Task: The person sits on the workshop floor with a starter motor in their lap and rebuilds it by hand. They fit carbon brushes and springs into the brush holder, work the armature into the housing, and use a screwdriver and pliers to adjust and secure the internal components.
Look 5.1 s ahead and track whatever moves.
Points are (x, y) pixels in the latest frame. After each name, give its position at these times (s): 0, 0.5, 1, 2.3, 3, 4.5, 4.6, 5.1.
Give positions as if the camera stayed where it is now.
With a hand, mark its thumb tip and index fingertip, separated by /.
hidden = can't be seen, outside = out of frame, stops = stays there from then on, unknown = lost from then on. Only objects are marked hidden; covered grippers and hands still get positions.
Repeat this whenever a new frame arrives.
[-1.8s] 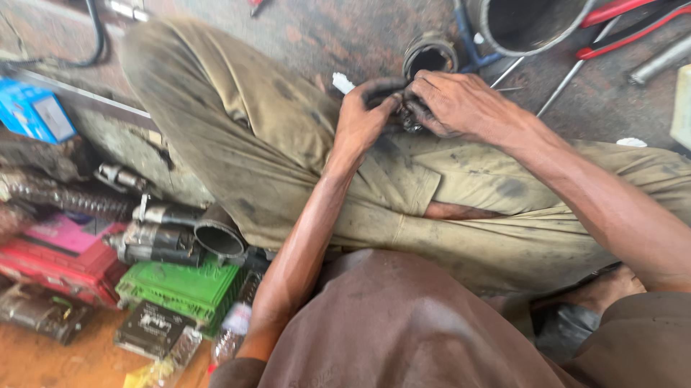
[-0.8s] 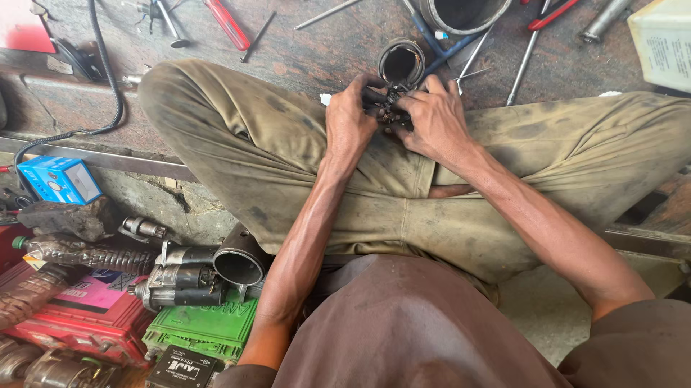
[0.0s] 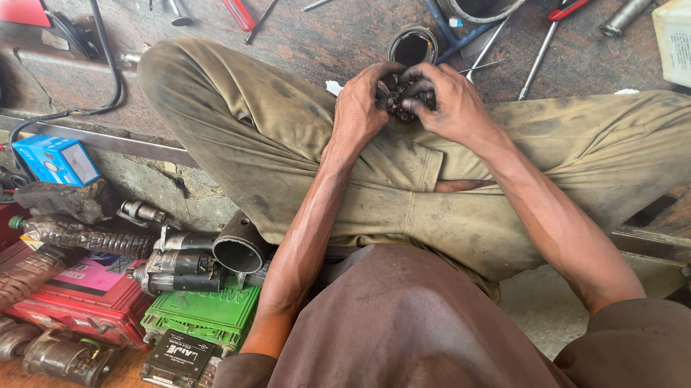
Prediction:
round metal brush holder: (402, 97) (395, 85) (416, 51) (401, 36) (387, 63) (472, 202) (479, 207) (461, 214)
cylindrical starter motor housing: (412, 50) (412, 50) (412, 50) (410, 67) (427, 89) (482, 254) (483, 254) (474, 278)
left hand: (381, 102)/(396, 67) (389, 78)/(391, 52) (395, 54)/(403, 39) (390, 17)/(398, 17) (401, 36)/(418, 33) (504, 173)/(481, 164) (519, 188)/(513, 181) (480, 192)/(471, 202)
right hand: (403, 107)/(404, 80) (400, 109)/(410, 65) (420, 60)/(415, 36) (418, 60)/(424, 30) (416, 128)/(456, 45) (488, 209)/(503, 194) (492, 208)/(505, 193) (476, 248)/(490, 224)

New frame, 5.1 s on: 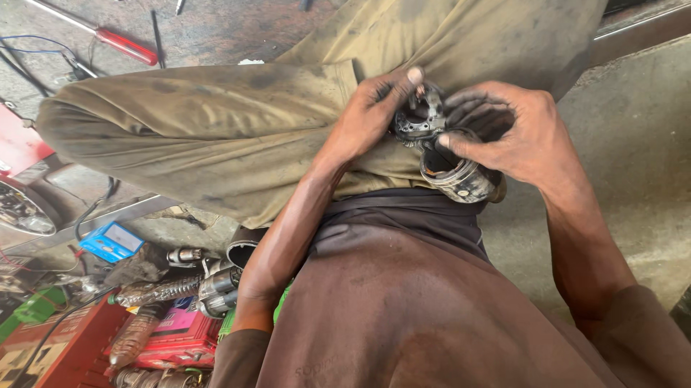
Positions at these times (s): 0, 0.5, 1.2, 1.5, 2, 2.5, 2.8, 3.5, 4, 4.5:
round metal brush holder: (418, 112) (416, 119) (419, 119) (418, 117) (418, 119) (413, 120) (398, 123) (407, 135) (409, 129) (406, 119)
cylindrical starter motor housing: (459, 172) (460, 169) (463, 173) (460, 174) (453, 167) (438, 163) (439, 166) (443, 175) (440, 173) (433, 171)
left hand: (415, 76)/(428, 94) (413, 99)/(430, 94) (423, 110)/(435, 92) (426, 107)/(435, 89) (410, 101)/(420, 79) (400, 128)/(412, 88) (398, 117)/(405, 91) (411, 136)/(416, 102) (405, 137)/(410, 108) (403, 126)/(397, 92)
right hand: (448, 139)/(451, 104) (448, 131)/(449, 107) (452, 120)/(460, 110) (446, 136)/(445, 114) (433, 122)/(450, 101) (418, 117)/(433, 106) (415, 126)/(430, 108) (428, 137)/(434, 120) (428, 129)/(429, 120) (427, 130)/(428, 119)

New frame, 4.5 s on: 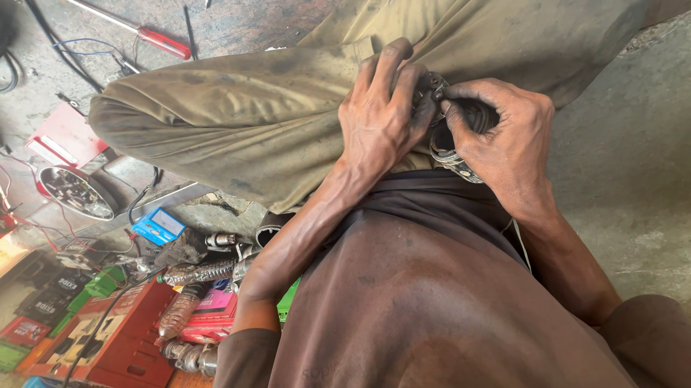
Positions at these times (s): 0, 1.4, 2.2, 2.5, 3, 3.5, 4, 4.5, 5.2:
round metal brush holder: (430, 97) (426, 106) (426, 104) (429, 106) (428, 118) (430, 117) (424, 131) (419, 126) (427, 112)
left hand: (427, 105)/(420, 68) (412, 111)/(419, 84) (422, 107)/(419, 87) (422, 111)/(418, 91) (407, 115)/(424, 99) (407, 122)/(434, 116) (414, 107)/(428, 100) (402, 120)/(427, 93) (418, 136)/(446, 110)
right hand: (453, 107)/(453, 95) (447, 106)/(450, 95) (451, 104)/(450, 94) (447, 106)/(450, 95) (449, 111)/(451, 93) (451, 109)/(454, 92) (445, 123)/(449, 107) (435, 119)/(444, 103) (446, 123)/(451, 104)

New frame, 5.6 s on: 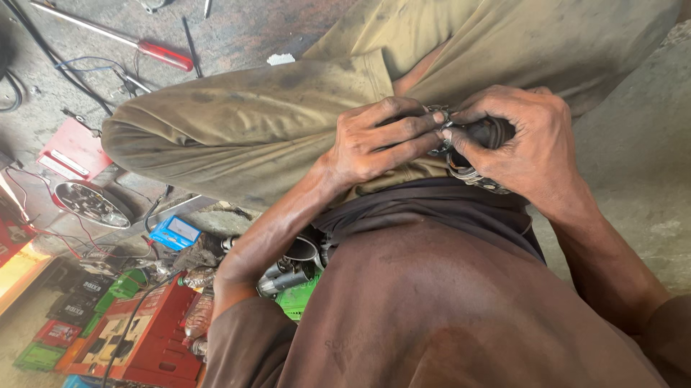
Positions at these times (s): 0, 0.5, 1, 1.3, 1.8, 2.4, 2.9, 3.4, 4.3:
left hand: (425, 151)/(441, 136) (407, 140)/(436, 124) (439, 134)/(440, 103) (436, 130)/(437, 103) (416, 121)/(435, 105) (439, 134)/(457, 111) (435, 113)/(457, 99) (435, 107)/(455, 90) (425, 142)/(433, 113)

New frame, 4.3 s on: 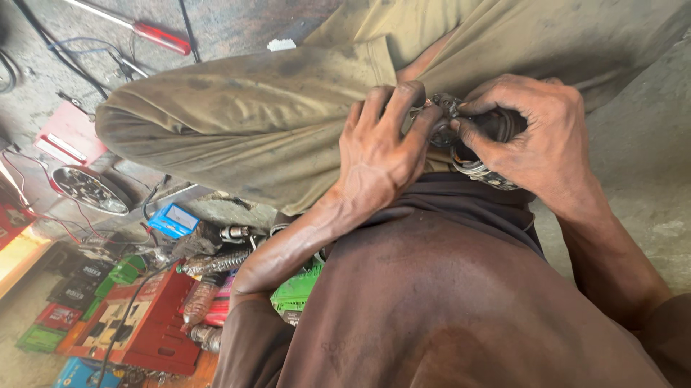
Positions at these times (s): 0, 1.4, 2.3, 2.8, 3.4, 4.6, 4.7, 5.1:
round metal brush holder: (442, 120) (437, 121) (434, 140) (433, 136) (441, 142) (448, 145) (448, 142) (437, 134)
cylindrical starter motor housing: (484, 158) (480, 159) (474, 170) (473, 166) (486, 163) (482, 157) (483, 151) (473, 141)
left hand: (427, 135)/(437, 106) (422, 128)/(425, 108) (430, 121)/(435, 111) (416, 125)/(441, 108) (407, 126)/(439, 115) (449, 131)/(459, 109) (450, 131)/(457, 107) (434, 133)/(453, 103)
right hand: (457, 121)/(471, 115) (456, 125)/(469, 114) (456, 134)/(468, 116) (451, 145)/(475, 128) (457, 136)/(469, 112) (464, 133)/(481, 116) (461, 129)/(478, 111) (441, 133)/(475, 100)

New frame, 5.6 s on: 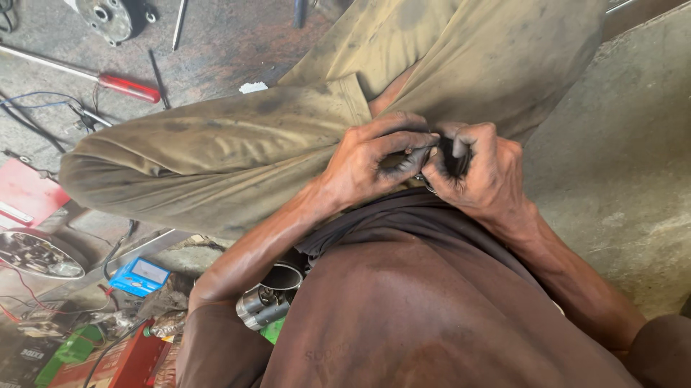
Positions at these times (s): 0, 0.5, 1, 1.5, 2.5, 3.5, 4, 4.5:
round metal brush holder: (421, 161) (413, 150) (411, 161) (412, 162) (412, 163) (418, 172) (432, 164) (437, 164)
cylindrical starter motor housing: (453, 165) (448, 158) (443, 166) (451, 166) (447, 175) (450, 185) (461, 172) (467, 169)
left hand: (422, 162)/(431, 138) (408, 150)/(423, 127) (396, 156)/(415, 132) (411, 155)/(412, 135) (416, 160)/(398, 148) (414, 152)/(418, 158) (420, 142)/(422, 149) (425, 138)/(428, 147)
right hand: (427, 152)/(459, 132) (419, 150)/(452, 122) (422, 154)/(443, 113) (423, 159)/(434, 131) (420, 158)/(437, 141) (431, 160)/(423, 136) (442, 146)/(439, 132) (450, 139)/(451, 131)

